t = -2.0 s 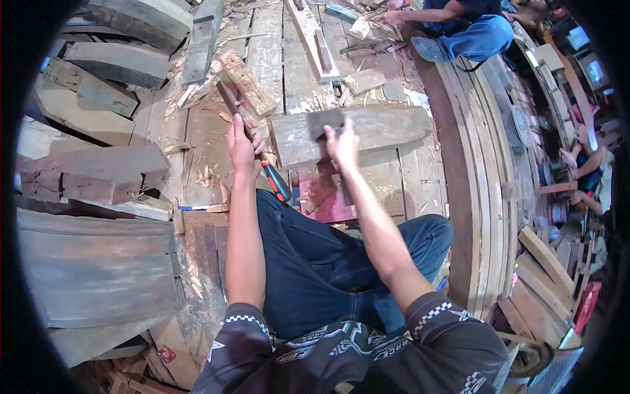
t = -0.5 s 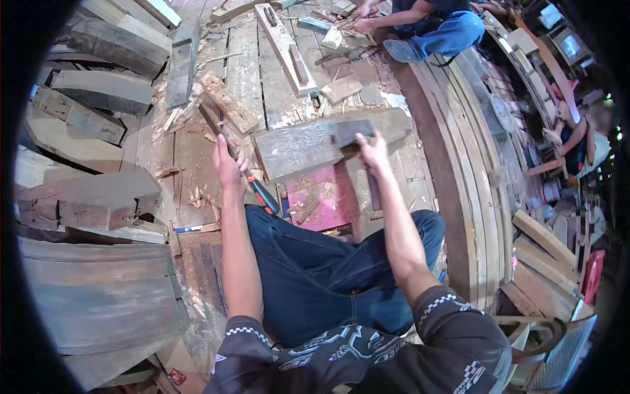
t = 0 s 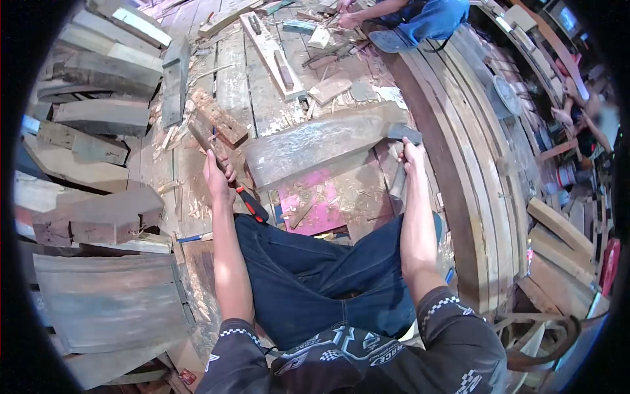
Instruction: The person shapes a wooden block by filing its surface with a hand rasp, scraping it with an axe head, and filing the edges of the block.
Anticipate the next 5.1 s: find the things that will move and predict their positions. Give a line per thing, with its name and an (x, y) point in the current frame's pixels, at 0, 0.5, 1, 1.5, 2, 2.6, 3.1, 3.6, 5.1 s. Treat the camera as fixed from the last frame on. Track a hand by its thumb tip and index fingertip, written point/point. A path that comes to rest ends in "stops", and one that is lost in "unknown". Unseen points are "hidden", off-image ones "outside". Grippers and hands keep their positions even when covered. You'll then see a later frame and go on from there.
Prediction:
hand rasp with red and black handle: (227, 175) (231, 176) (234, 178) (239, 175) (273, 166) (269, 172) (271, 176) stops
axe with dark handle: (405, 150) (391, 144) (397, 145) (399, 147) stops
left hand: (206, 150)/(222, 157) (211, 150)/(225, 157) (214, 150)/(225, 155) (220, 149)/(232, 155) (261, 147)/(267, 146) (259, 148)/(265, 148) (259, 149)/(267, 151) (263, 148)/(272, 151) (258, 146)/(266, 148)
right hand: (404, 136)/(407, 139) (387, 139)/(391, 140) (396, 148)/(411, 147) (404, 140)/(416, 137) (290, 207)/(298, 193) (325, 197)/(326, 198) outside/(381, 392) (469, 378)/(409, 384) (459, 374)/(409, 380)

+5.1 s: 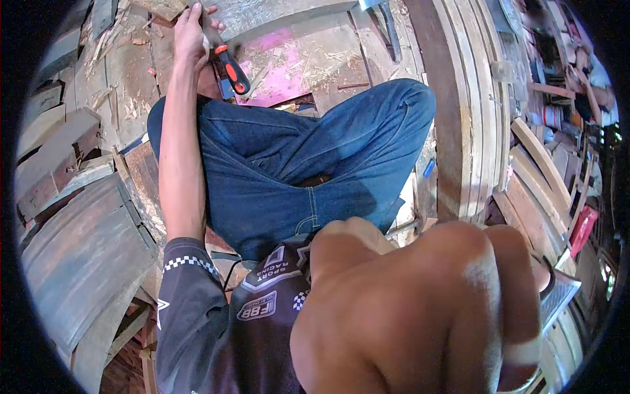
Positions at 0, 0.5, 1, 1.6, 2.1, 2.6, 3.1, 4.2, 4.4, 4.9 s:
hand rasp with red and black handle: (215, 39) (215, 39) (214, 39) (215, 39) (218, 34) (222, 33) (230, 49) (293, 36) (296, 34) (305, 41)
long tapered grey wooden block: (285, 10) (285, 10) (285, 10) (285, 10) (285, 10) (285, 10) outside (290, 2) (299, 1) (300, 3)
left hand: (193, 6)/(206, 7) (194, 7)/(208, 7) (196, 3)/(212, 5) (196, 5)/(210, 6) (199, 4)/(209, 6) (213, 8)/(218, 13) (183, 23)/(184, 43) (187, 2)/(193, 15) (196, 0)/(218, 9) (192, 32)/(191, 58)
right hand: (506, 344)/(432, 344) (501, 349)/(430, 347) (500, 357)/(431, 352) (501, 372)/(429, 361) (252, 90)/(271, 65) (231, 66)/(242, 60) (246, 79)/(256, 77) (306, 74)/(302, 83) (303, 70)/(302, 81) (308, 77)/(308, 88)

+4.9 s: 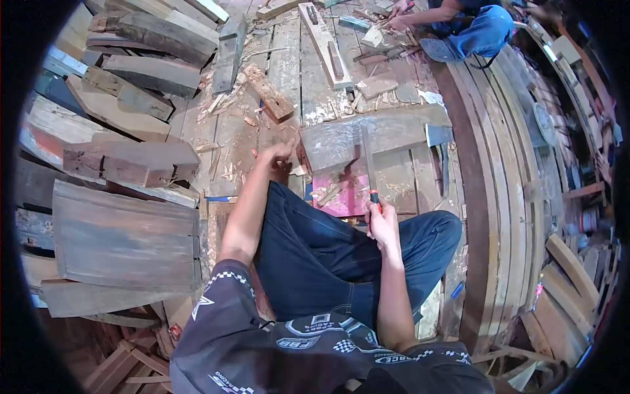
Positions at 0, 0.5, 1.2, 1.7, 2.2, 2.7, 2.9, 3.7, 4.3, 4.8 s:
hand rasp with red and black handle: (371, 175) (337, 171) (326, 177) (326, 173) (325, 177) (369, 165) (376, 163) (350, 174) (334, 177) (331, 174)
left hand: (294, 138)/(287, 157) (294, 128)/(285, 134) (295, 115)/(290, 123) (301, 119)/(300, 131) (308, 125)/(301, 136) (320, 135)/(314, 147) (321, 146)/(308, 161) (318, 150)/(315, 150) (305, 125)/(300, 128) (305, 121)/(298, 130)
right hand: (369, 202)/(367, 209) (345, 202)/(348, 197) (329, 199)/(337, 194) (335, 201)/(339, 195) (332, 202)/(339, 196) (366, 193)/(371, 195) (373, 192)/(376, 191) (358, 197)/(365, 198) (340, 201)/(346, 195) (340, 203)/(346, 198)

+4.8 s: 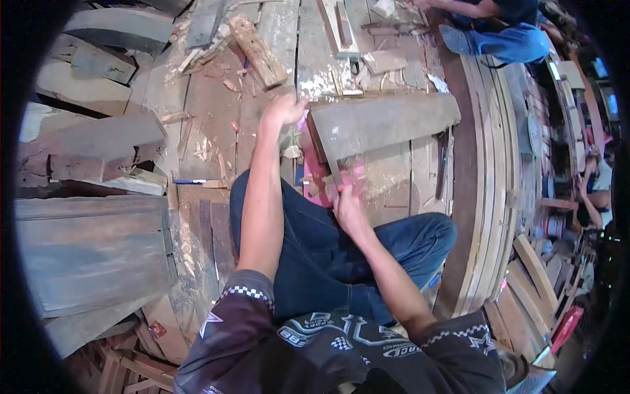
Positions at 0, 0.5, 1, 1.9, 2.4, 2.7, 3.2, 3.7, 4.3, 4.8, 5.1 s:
hand rasp with red and black handle: (331, 164) (330, 155) (327, 152) (333, 156) (341, 169) (338, 169) (335, 180) (333, 180) (323, 162) (327, 167) (321, 154)
right hand: (340, 199)/(346, 193) (335, 185)/(341, 181) (333, 184)/(341, 181) (336, 186)/(343, 184) (342, 198)/(350, 194) (340, 199)/(341, 198) (343, 205)/(348, 205) (338, 203)/(343, 204) (324, 185)/(329, 185) (331, 192)/(334, 193) (325, 177)/(328, 179)

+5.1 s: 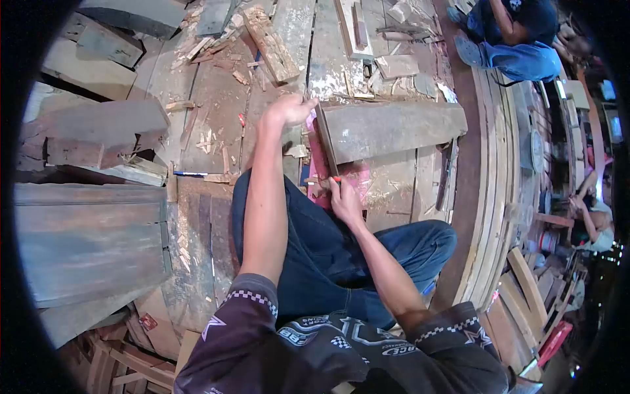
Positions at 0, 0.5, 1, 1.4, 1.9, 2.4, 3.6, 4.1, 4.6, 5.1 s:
hand rasp with red and black handle: (330, 156) (336, 168) (339, 173) (339, 170) (336, 155) (432, 193) (514, 307) (527, 287) (361, 151) (342, 151)
left hand: (313, 101)/(303, 102) (314, 99)/(301, 99) (316, 96)/(304, 96) (316, 97)/(301, 99) (317, 100)/(299, 102) (317, 106)/(301, 106) (71, 315)/(77, 278) (216, 203)/(226, 171) (324, 98)/(309, 97) (316, 101)/(304, 97)
right hand: (333, 179)/(335, 182) (339, 193)/(341, 195) (340, 197)/(339, 202) (341, 194)/(339, 200) (339, 178)/(339, 191) (426, 225)/(423, 231) (498, 318)/(495, 318) (506, 301)/(503, 300) (361, 173)/(362, 176) (342, 176)/(350, 180)

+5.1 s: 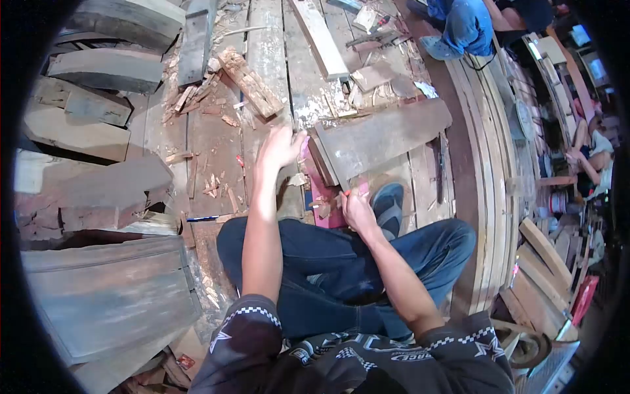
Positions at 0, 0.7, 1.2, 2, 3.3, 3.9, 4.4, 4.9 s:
hand rasp with red and black handle: (338, 171) (342, 185) (337, 183) (346, 188) (344, 189) (332, 168) (331, 166) (334, 171)
right hand: (342, 195)/(351, 197) (348, 209)/(357, 209) (346, 207)/(355, 207) (350, 210)/(359, 205) (349, 209)/(356, 211) (340, 192)/(348, 195) (338, 191)/(347, 193) (342, 196)/(349, 198)

